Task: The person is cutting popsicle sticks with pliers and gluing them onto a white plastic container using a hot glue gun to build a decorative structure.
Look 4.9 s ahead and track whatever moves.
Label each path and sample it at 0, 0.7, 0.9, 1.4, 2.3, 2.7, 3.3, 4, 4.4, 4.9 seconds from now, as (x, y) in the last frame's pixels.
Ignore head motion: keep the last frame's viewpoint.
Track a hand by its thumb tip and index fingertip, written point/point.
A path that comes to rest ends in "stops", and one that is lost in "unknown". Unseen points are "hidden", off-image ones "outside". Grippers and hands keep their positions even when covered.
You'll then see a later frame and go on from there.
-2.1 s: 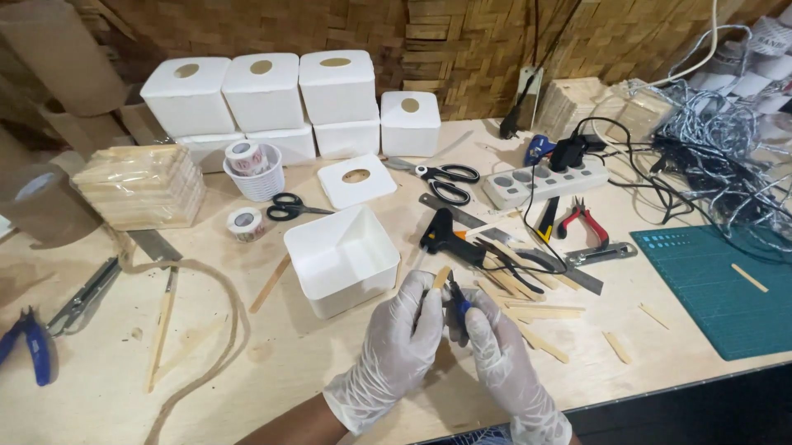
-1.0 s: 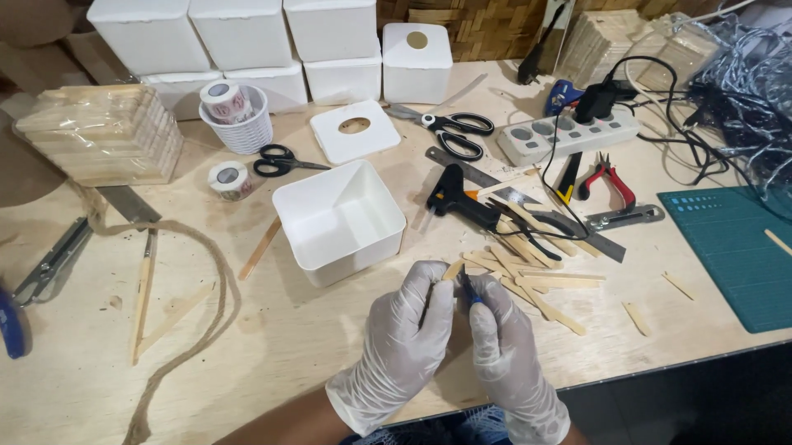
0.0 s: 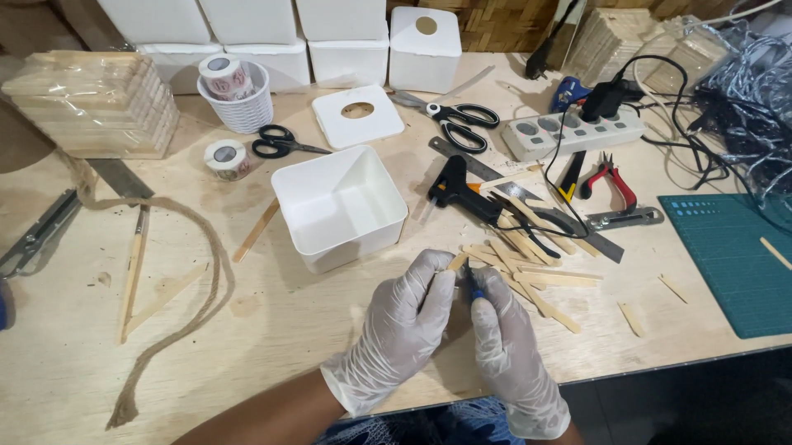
blue-handled cutting pliers: (474, 287) (480, 292) (480, 294) (468, 299) (481, 294) (486, 292) (490, 293) (480, 288) (514, 313) (521, 330)
left hand: (448, 275)/(456, 270) (453, 284)/(458, 277) (453, 283)/(460, 277) (449, 283)/(454, 279) (451, 287)/(455, 292) (451, 287)/(451, 302) (454, 290)/(457, 298) (444, 277)/(447, 287) (424, 256)/(455, 277) (453, 286)/(455, 299)
right hand: (482, 303)/(477, 271) (480, 304)/(476, 292) (477, 302)/(475, 293) (481, 306)/(469, 280) (487, 305)/(472, 291) (488, 313)/(474, 277) (484, 307)/(470, 285) (470, 291)/(467, 284) (488, 294)/(465, 279) (479, 303)/(461, 283)

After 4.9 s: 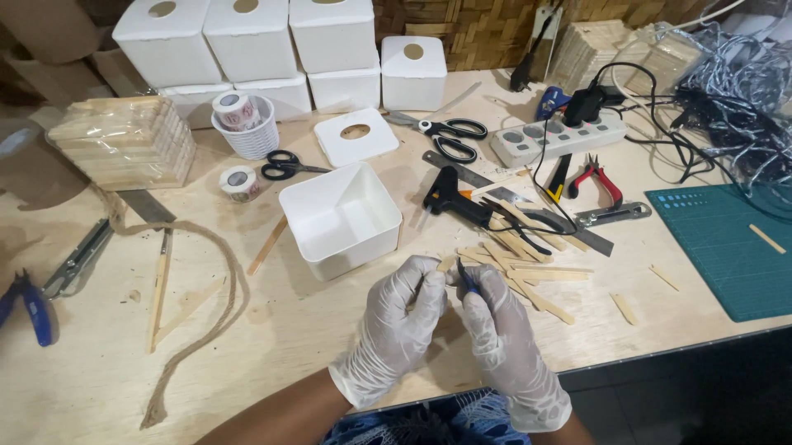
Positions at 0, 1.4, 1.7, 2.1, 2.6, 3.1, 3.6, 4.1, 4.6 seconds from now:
blue-handled cutting pliers: (467, 282) (466, 287) (470, 287) (510, 267) (526, 274) (517, 272) stops
wooden popsicle stick: (444, 266) (450, 278) (453, 278) (443, 256) (358, 283) (411, 253) (449, 234) (433, 237) (414, 211)
black hot glue gun: (453, 199) (453, 199) (453, 199) (453, 199) (453, 199) (447, 194) (535, 134) (506, 210) (491, 209)
left hand: (441, 277)/(445, 289) (447, 287)/(451, 293) (450, 287)/(453, 294) (440, 258)/(454, 267) (361, 304)/(378, 291) (410, 266)/(414, 262) (441, 254)/(439, 246) (430, 248)/(428, 230) (409, 234)/(393, 223)
right hand: (468, 293)/(454, 279) (474, 304)/(468, 292) (474, 302)/(472, 295) (499, 272)/(519, 252) (502, 264)/(515, 233) (458, 212)/(466, 191) (523, 158)/(533, 147) (505, 233)/(506, 217) (472, 234)/(476, 207)

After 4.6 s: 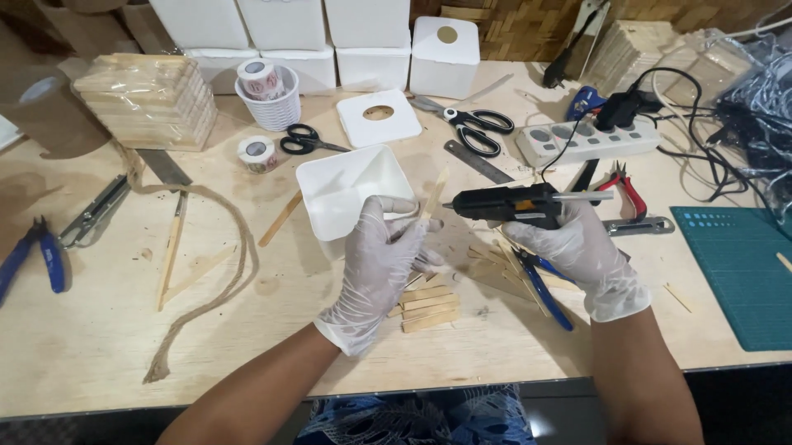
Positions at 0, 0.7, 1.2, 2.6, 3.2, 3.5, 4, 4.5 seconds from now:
wooden popsicle stick: (433, 198) (430, 209) (432, 205) (431, 203) (431, 203) (427, 203) (426, 203) (400, 178)
black hot glue gun: (512, 204) (500, 203) (500, 203) (501, 201) (499, 203) (497, 204) (475, 223) (455, 206)
left hand: (425, 221)/(410, 208) (425, 228)/(405, 211) (424, 227)/(407, 210) (427, 226)/(411, 211) (424, 227)/(410, 209) (423, 228)/(421, 211) (421, 227)/(419, 209) (401, 198)/(394, 187)
right hand: (489, 228)/(496, 201) (484, 223)/(493, 200) (487, 222)/(495, 206) (484, 220)/(495, 206) (480, 222)/(488, 206) (479, 226)/(489, 203) (477, 244)/(483, 223) (469, 229)/(476, 192)

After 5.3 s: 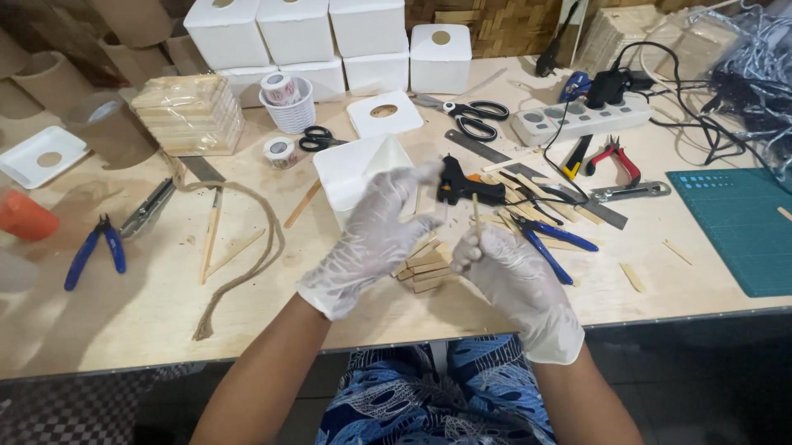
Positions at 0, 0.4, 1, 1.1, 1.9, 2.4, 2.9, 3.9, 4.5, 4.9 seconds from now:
wooden popsicle stick: (476, 216) (503, 234) (458, 218) (457, 217) (460, 226) (456, 223) (455, 227) (453, 221) (459, 226) (455, 232)
open white plastic container: (361, 177) (391, 174) (434, 190) (433, 188) (432, 184) (432, 186) (430, 187) (434, 190) (438, 195) (437, 198)
left hand: (448, 225)/(439, 179) (430, 204)/(434, 177) (442, 226)/(443, 197) (444, 222)/(450, 200) (466, 229)/(459, 211) (466, 217)/(459, 208) (465, 218)/(457, 212) (464, 210)/(457, 215) (463, 216)/(448, 236) (460, 228)/(453, 237)
right hand: (478, 235)/(474, 242) (503, 245)/(499, 263) (477, 227)/(477, 240) (478, 228)/(478, 240) (479, 238)/(485, 242) (476, 240)/(483, 246) (472, 243)/(482, 257) (462, 235)/(487, 203) (465, 240)/(492, 216) (457, 245)/(488, 218)

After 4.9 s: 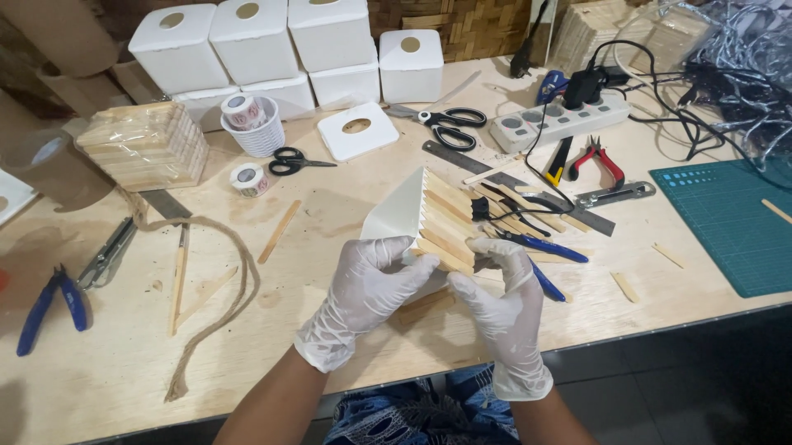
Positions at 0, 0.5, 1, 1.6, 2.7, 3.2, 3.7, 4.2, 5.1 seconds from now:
blue-handled cutting pliers: (527, 246) (527, 246) (527, 246) (527, 246) (527, 246) (527, 246) (527, 246) (536, 237) (435, 306)
open white plastic container: (418, 227) (419, 231) (327, 201) (335, 195) (333, 204) stops
wooden popsicle stick: hidden hidden hidden hidden (410, 270) (422, 280) (407, 283) (418, 282) (409, 297)
left hand: (445, 258)/(438, 268) (447, 260)/(444, 253) (392, 223)/(381, 215) (392, 213)/(372, 227) (408, 296)/(397, 286) (414, 271)/(405, 255) (411, 300)/(432, 300) (421, 303)/(437, 298) (402, 315)/(419, 317)
right hand: (443, 274)/(473, 241) (449, 269)/(478, 236) (562, 260)/(551, 242) (543, 269)/(526, 266) (493, 298)/(499, 291) (433, 302)/(441, 294) (504, 280)/(557, 229) (537, 264)/(563, 226) (440, 320)/(430, 291)

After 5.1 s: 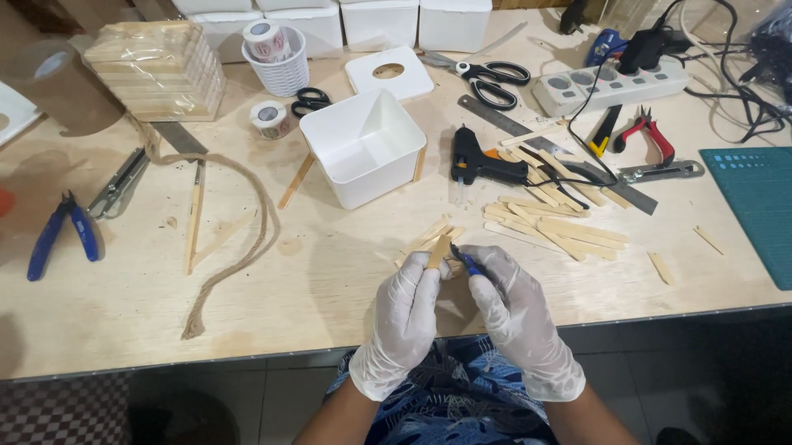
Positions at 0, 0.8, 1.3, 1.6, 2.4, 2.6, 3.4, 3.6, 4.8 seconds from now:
left hand: (430, 270)/(447, 274) (429, 270)/(444, 280) (429, 271)/(443, 283) (429, 271)/(443, 282) (429, 275)/(445, 287) (432, 275)/(448, 288) (427, 278)/(442, 288) stops
right hand: (473, 278)/(460, 249) (472, 277)/(459, 252) (473, 277)/(462, 253) (471, 277)/(461, 253) (468, 275)/(469, 265) (471, 274)/(471, 269) (471, 278)/(464, 259) (470, 279)/(469, 263) (463, 275)/(455, 252)

